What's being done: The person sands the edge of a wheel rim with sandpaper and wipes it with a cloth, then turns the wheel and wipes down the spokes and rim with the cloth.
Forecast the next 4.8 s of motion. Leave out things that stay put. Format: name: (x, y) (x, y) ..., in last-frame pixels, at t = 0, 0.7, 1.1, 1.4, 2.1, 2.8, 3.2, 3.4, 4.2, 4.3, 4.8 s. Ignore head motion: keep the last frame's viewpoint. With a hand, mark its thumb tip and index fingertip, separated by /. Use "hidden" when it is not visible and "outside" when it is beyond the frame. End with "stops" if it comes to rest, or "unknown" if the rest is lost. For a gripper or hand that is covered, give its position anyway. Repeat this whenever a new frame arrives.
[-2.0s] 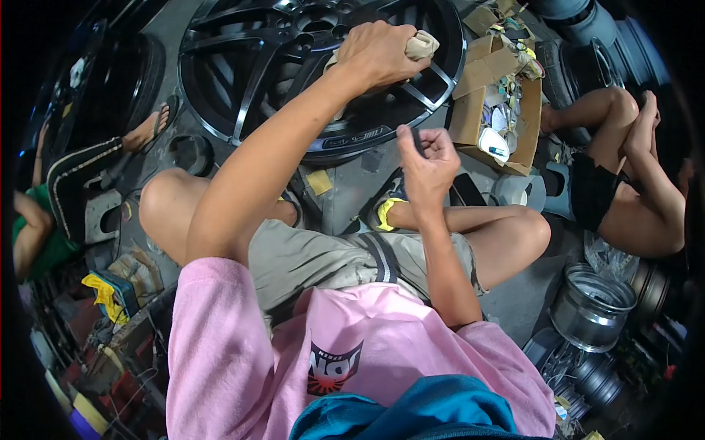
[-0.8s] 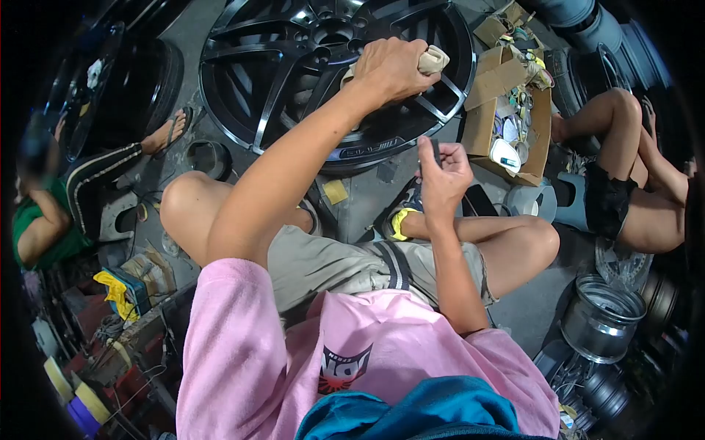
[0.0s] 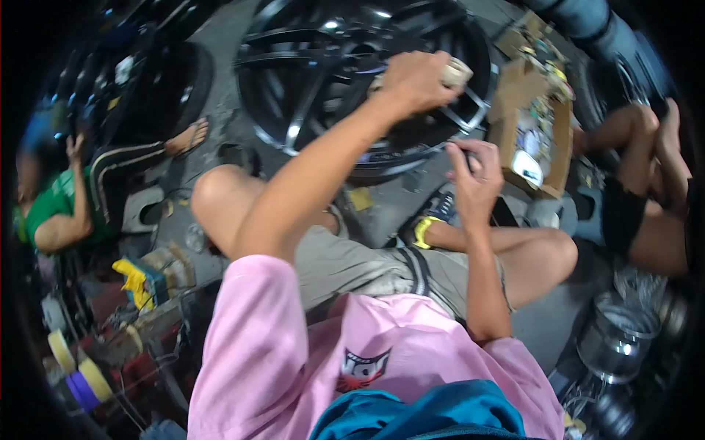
small dark sandpaper piece: (470, 162) (446, 174) (453, 170) (458, 169) (439, 178) (451, 171) (442, 174) (453, 169) (456, 166) (443, 174) (463, 161)
right hand: (451, 148)/(457, 144) (445, 174)/(438, 151) (456, 174)/(447, 147) (457, 170)/(451, 146) (435, 174)/(433, 156) (440, 169)/(438, 153) (446, 178)/(437, 154) (455, 170)/(447, 149) (461, 170)/(449, 145) (451, 176)/(438, 153) (461, 168)/(450, 145)

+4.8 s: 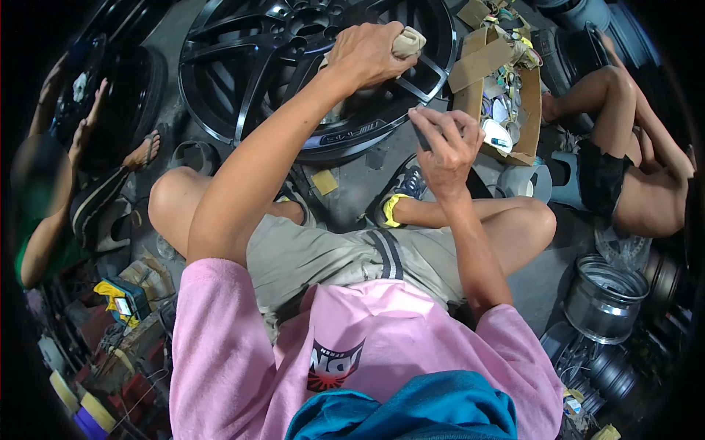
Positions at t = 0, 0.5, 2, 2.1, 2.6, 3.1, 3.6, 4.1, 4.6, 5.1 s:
beige cloth: (403, 44) (403, 44) (225, 115) (186, 65) (219, 47) (222, 57) (227, 62) (228, 59) (242, 48) (282, 119)
small dark sandpaper piece: (423, 134) (398, 152) (441, 132) (485, 102) (459, 67) (455, 76) (455, 40) (469, 73) (397, 154) (289, 164)
left hand: (418, 56)/(397, 41) (421, 65)/(397, 42) (201, 133)/(217, 104) (183, 73)/(185, 49) (258, 25)/(242, 37) (259, 34)/(237, 46) (261, 32)/(240, 47) (267, 35)/(238, 48) (272, 34)/(257, 38) (359, 132)/(363, 108)
right hand: (422, 141)/(407, 118) (401, 160)/(387, 132) (450, 141)/(448, 128) (481, 106)/(481, 97) (460, 65)/(455, 71) (448, 61)/(439, 71) (446, 20)/(444, 34) (469, 76)/(474, 87) (399, 167)/(398, 157) (278, 198)/(269, 193)

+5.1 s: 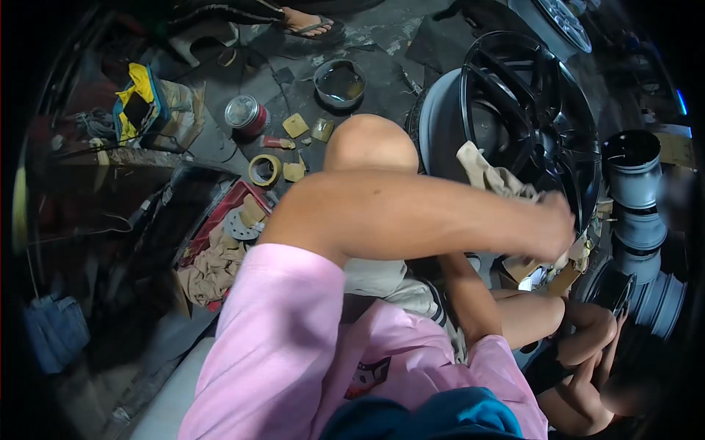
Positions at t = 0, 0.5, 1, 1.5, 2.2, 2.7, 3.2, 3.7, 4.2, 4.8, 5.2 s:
beige cloth: (496, 184) (483, 165) (471, 153) (466, 151) (460, 150) (453, 133) (510, 216) (530, 285) (582, 203) (568, 205) (568, 206)
small dark sandpaper piece: (429, 189) (356, 121) (347, 108) (347, 120) (358, 111) (383, 165) (449, 237) (501, 257) (560, 282) (552, 265) (557, 259)
left hand: (532, 254)/(542, 242) (450, 242)/(469, 222) (427, 226)/(442, 208) (430, 230)/(443, 216) (420, 223)/(428, 213) (445, 206)/(448, 198) (536, 218)/(531, 199) (511, 303)/(533, 273) (587, 208)/(600, 193) (557, 222)/(573, 198) (557, 222)/(572, 200)
right hand: (398, 200)/(394, 188) (353, 129)/(356, 113) (345, 114)/(345, 106) (346, 129)/(347, 123) (355, 109)/(358, 106) (379, 164)/(387, 157) (445, 235)/(444, 230) (516, 293)/(518, 274) (555, 279)/(564, 273) (541, 271)/(559, 260) (548, 267)/(559, 259)

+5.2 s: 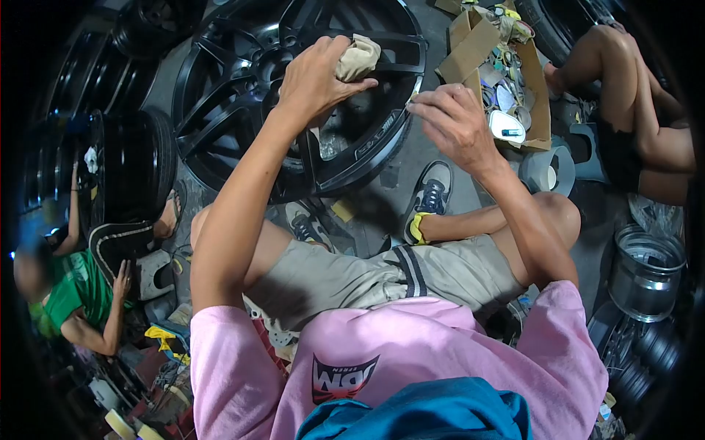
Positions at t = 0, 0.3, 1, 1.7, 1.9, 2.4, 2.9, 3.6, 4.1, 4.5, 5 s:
small dark sandpaper piece: (419, 108) (416, 115) (416, 111) (410, 119) (412, 118) (413, 119) (413, 115) (411, 121) (406, 131) (422, 125) (425, 126)
right hand: (427, 124)/(415, 108) (424, 126)/(415, 112) (421, 124)/(412, 113) (419, 122)/(411, 111) (419, 125)/(409, 115) (421, 124)/(407, 113) (426, 130)/(407, 112) (423, 126)/(405, 114) (422, 134)/(403, 120) (428, 129)/(409, 117) (428, 127)/(409, 114)

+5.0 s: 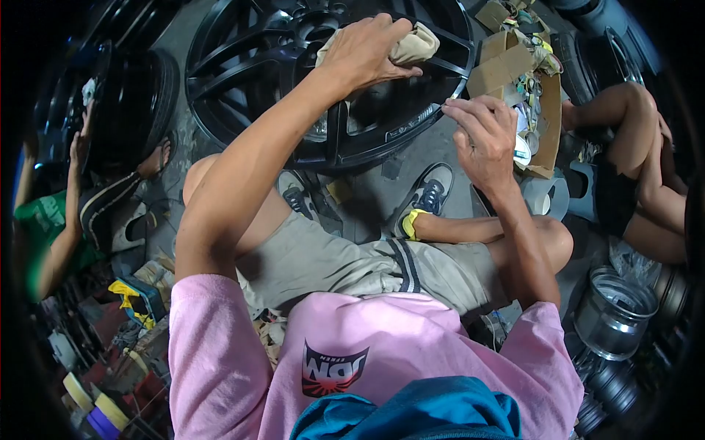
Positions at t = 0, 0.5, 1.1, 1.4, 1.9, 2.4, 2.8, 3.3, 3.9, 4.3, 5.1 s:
beige cloth: (409, 46) (410, 45) (412, 46) (414, 48) (415, 48) (419, 49) (419, 49) (419, 50) (441, 75) (432, 127) (316, 37)
small dark sandpaper piece: (460, 128) (458, 128) (456, 127) (453, 129) (455, 126) (454, 123) (445, 135) (448, 130) (468, 143) (522, 128) (497, 117)
left hand: (417, 74)/(404, 32) (417, 73)/(404, 32) (419, 73)/(406, 33) (420, 74)/(409, 35) (420, 74)/(407, 35) (428, 70)/(413, 36) (427, 70)/(414, 36) (426, 68)/(416, 36) (461, 101)/(462, 66) (404, 139)/(443, 121) (341, 69)/(339, 37)
right hand: (462, 129)/(450, 112) (460, 132)/(447, 113) (459, 132)/(447, 110) (458, 135)/(448, 112) (458, 132)/(449, 109) (459, 130)/(448, 107) (449, 143)/(437, 121) (451, 140)/(441, 118) (473, 146)/(469, 135) (518, 125)/(524, 114) (497, 119)/(498, 121)

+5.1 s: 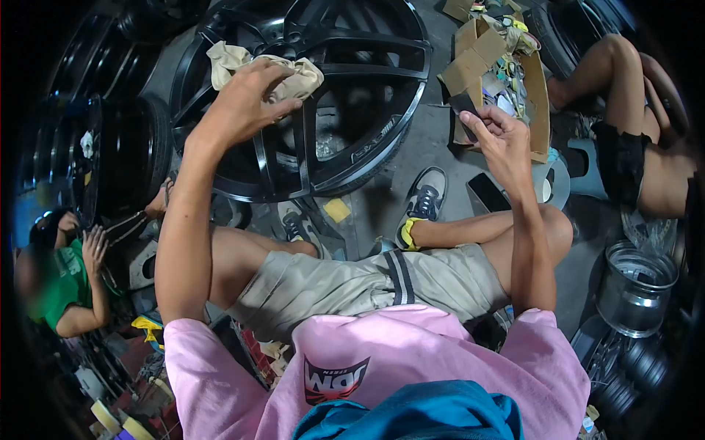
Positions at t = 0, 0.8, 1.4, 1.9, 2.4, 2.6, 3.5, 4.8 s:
small dark sandpaper piece: (465, 113) (450, 123) (445, 128) (437, 119) (445, 126) (457, 131) (428, 137) (412, 133)
left hand: (297, 102)/(290, 70) (426, 132)/(412, 132) (436, 124)/(432, 124) (432, 117)/(429, 122) (416, 114)/(411, 112) (386, 111)/(388, 99) (367, 151)/(399, 121) (357, 170)/(384, 130)
right hand: (465, 116)/(468, 117) (447, 132)/(444, 129) (441, 134)/(443, 131) (436, 139)/(444, 119) (450, 128)/(439, 121) (450, 127)/(458, 127) (419, 137)/(414, 118) (408, 134)/(406, 117)

